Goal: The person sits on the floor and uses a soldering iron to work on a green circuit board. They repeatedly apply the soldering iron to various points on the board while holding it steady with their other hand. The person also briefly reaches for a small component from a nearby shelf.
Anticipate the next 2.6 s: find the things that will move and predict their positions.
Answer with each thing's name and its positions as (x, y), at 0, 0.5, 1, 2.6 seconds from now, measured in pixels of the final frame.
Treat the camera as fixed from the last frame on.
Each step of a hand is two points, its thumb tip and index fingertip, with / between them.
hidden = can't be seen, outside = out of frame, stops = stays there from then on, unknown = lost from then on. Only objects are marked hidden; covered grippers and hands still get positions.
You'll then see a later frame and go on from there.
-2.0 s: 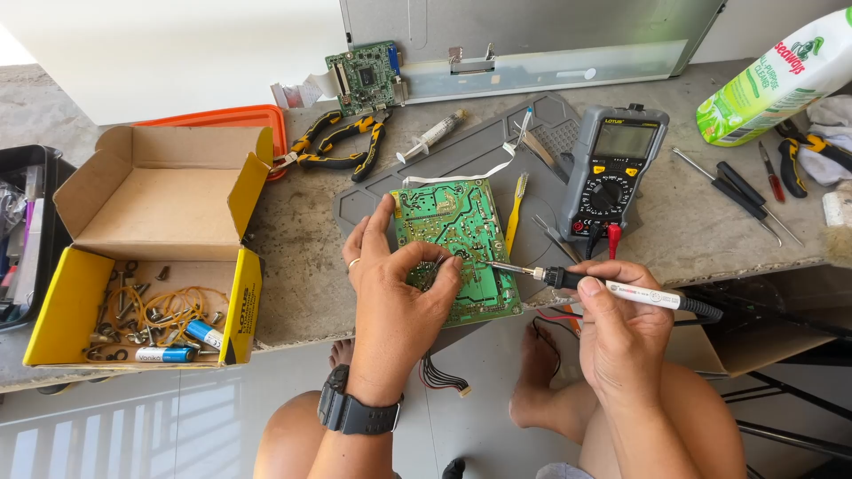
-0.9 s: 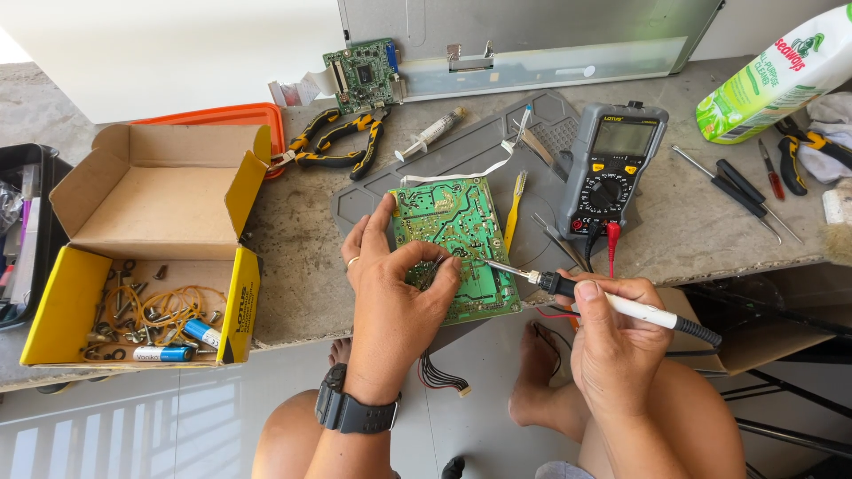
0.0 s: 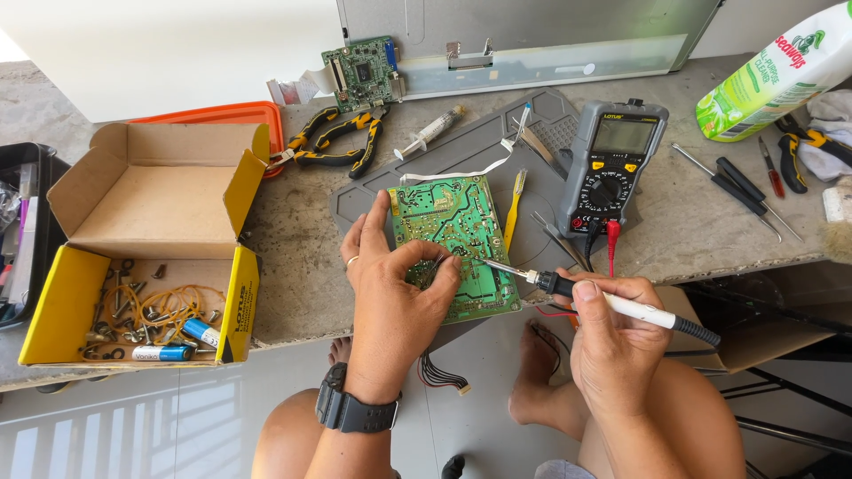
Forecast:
white and black soldering iron: (575, 289) (574, 289) (574, 289) (631, 394)
left hand: (451, 262)/(449, 264) (453, 262)/(451, 264) (442, 251)/(442, 251) (624, 440)/(633, 402)
right hand: (586, 285)/(591, 287) (585, 285)/(590, 287) (586, 285)/(589, 287) (697, 449)/(662, 410)

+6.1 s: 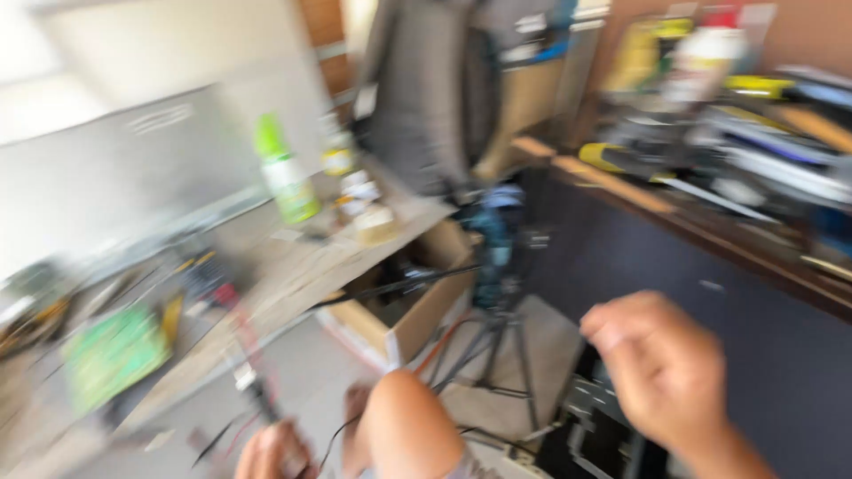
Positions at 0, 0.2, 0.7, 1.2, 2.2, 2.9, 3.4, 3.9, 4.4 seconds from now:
white and black soldering iron: (264, 402) (233, 386) (79, 376) (86, 291) (108, 292) (175, 302) outside (25, 367) (26, 343)
left hand: (292, 431)/(298, 437) (252, 411)/(260, 402) (97, 375)/(118, 367) (34, 355)/(65, 331) outside outside outside outside outside/(8, 351)
right hand: (612, 328)/(593, 336) outside (174, 413)/(193, 350) (112, 300)/(106, 280) (132, 281)/(126, 282) (184, 305)/(180, 300) (11, 394)/outside (41, 376)/(10, 380) (35, 356)/(17, 346)

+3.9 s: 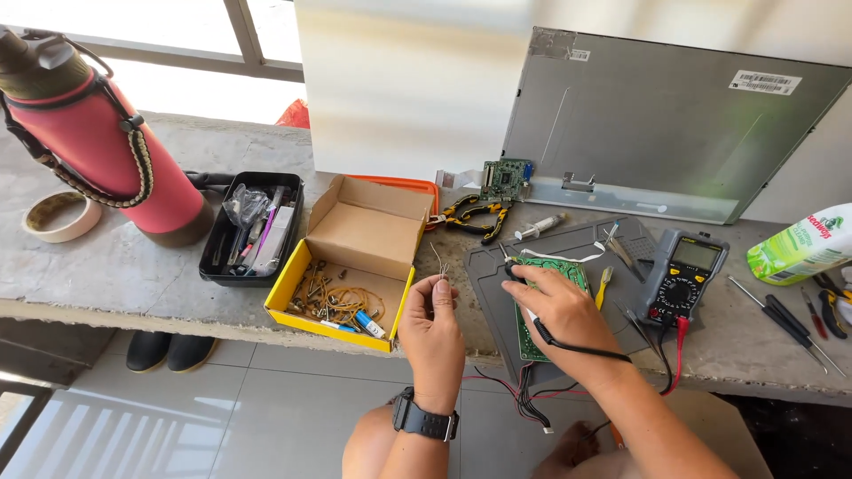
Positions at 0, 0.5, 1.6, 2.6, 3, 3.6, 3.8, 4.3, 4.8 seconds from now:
white and black soldering iron: (520, 283) (563, 277) (508, 275) (516, 272) (501, 280) (505, 281) (501, 285) (512, 281) (518, 279)
thin piece of solder wire: (439, 263) hidden (456, 244) (453, 239) (450, 238) stops
left hand: (440, 286)/(448, 281) (488, 240)/(489, 242) (458, 265)/(468, 271) (449, 256)/(465, 262) (447, 253)/(461, 260) (449, 254)/(459, 262) (449, 254)/(459, 262) (448, 254)/(458, 262) (442, 250)/(456, 256)
right hand: (526, 301)/(505, 286) (559, 294)/(556, 275) (536, 304)/(495, 277) (512, 285)/(511, 268) (513, 297)/(492, 292) (516, 315)/(505, 312) (507, 317)/(506, 315) (532, 306)/(504, 290) (513, 290)/(519, 283)

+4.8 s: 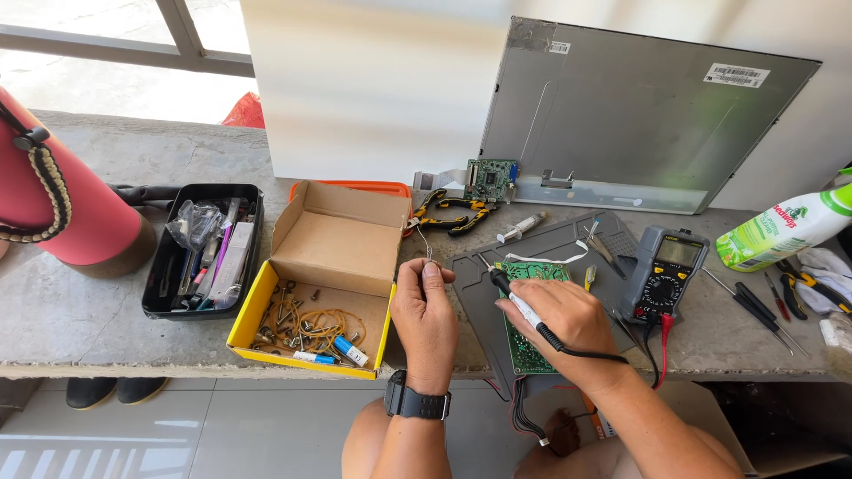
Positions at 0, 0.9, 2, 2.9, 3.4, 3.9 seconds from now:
white and black soldering iron: (509, 290) (676, 331) (498, 289) (661, 333) (773, 384) (751, 360)
thin piece of solder wire: (427, 247) (455, 252) (435, 255) hidden hidden hidden
left hand: (426, 264)/(442, 270) (455, 274)/(462, 265) (430, 275)/(443, 267) (440, 278)/(445, 276) unknown
right hand: (504, 302)/(509, 294) (702, 323)/(693, 330) (507, 309)/(490, 312) (687, 343)/(675, 332) (802, 385)/(783, 378) (779, 371)/(770, 361)

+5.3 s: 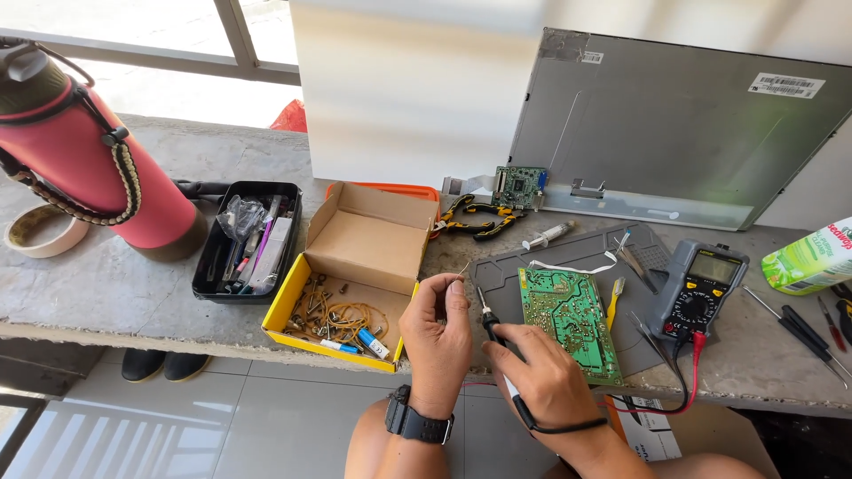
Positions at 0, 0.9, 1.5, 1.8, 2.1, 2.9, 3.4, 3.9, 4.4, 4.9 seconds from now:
white and black soldering iron: (498, 339) (507, 336) (747, 306) (651, 311) (640, 308) (644, 311) (679, 358) (649, 363) (646, 357) (639, 363)
thin piece of solder wire: (462, 273) (464, 272) (527, 313) (557, 332) (586, 346) hidden hidden hidden hidden (532, 356)
left hand: (455, 286)/(465, 283) (457, 287)/(466, 286) (518, 307)/(510, 321) (553, 336)/(548, 338) (574, 345)/(566, 348) (534, 341)/(533, 340) (513, 333)/(508, 338) (512, 342)/(505, 350) (514, 345)/(507, 353) (525, 356)/(518, 366)
right hand: (499, 353)/(487, 343) (497, 342)/(502, 334) (755, 346)/(746, 319) (614, 360)/(635, 327) (595, 357)/(621, 325) (636, 355)/(632, 325) (693, 365)/(683, 349) (660, 360)/(654, 353) (659, 355)/(653, 348) (651, 359)/(646, 354)

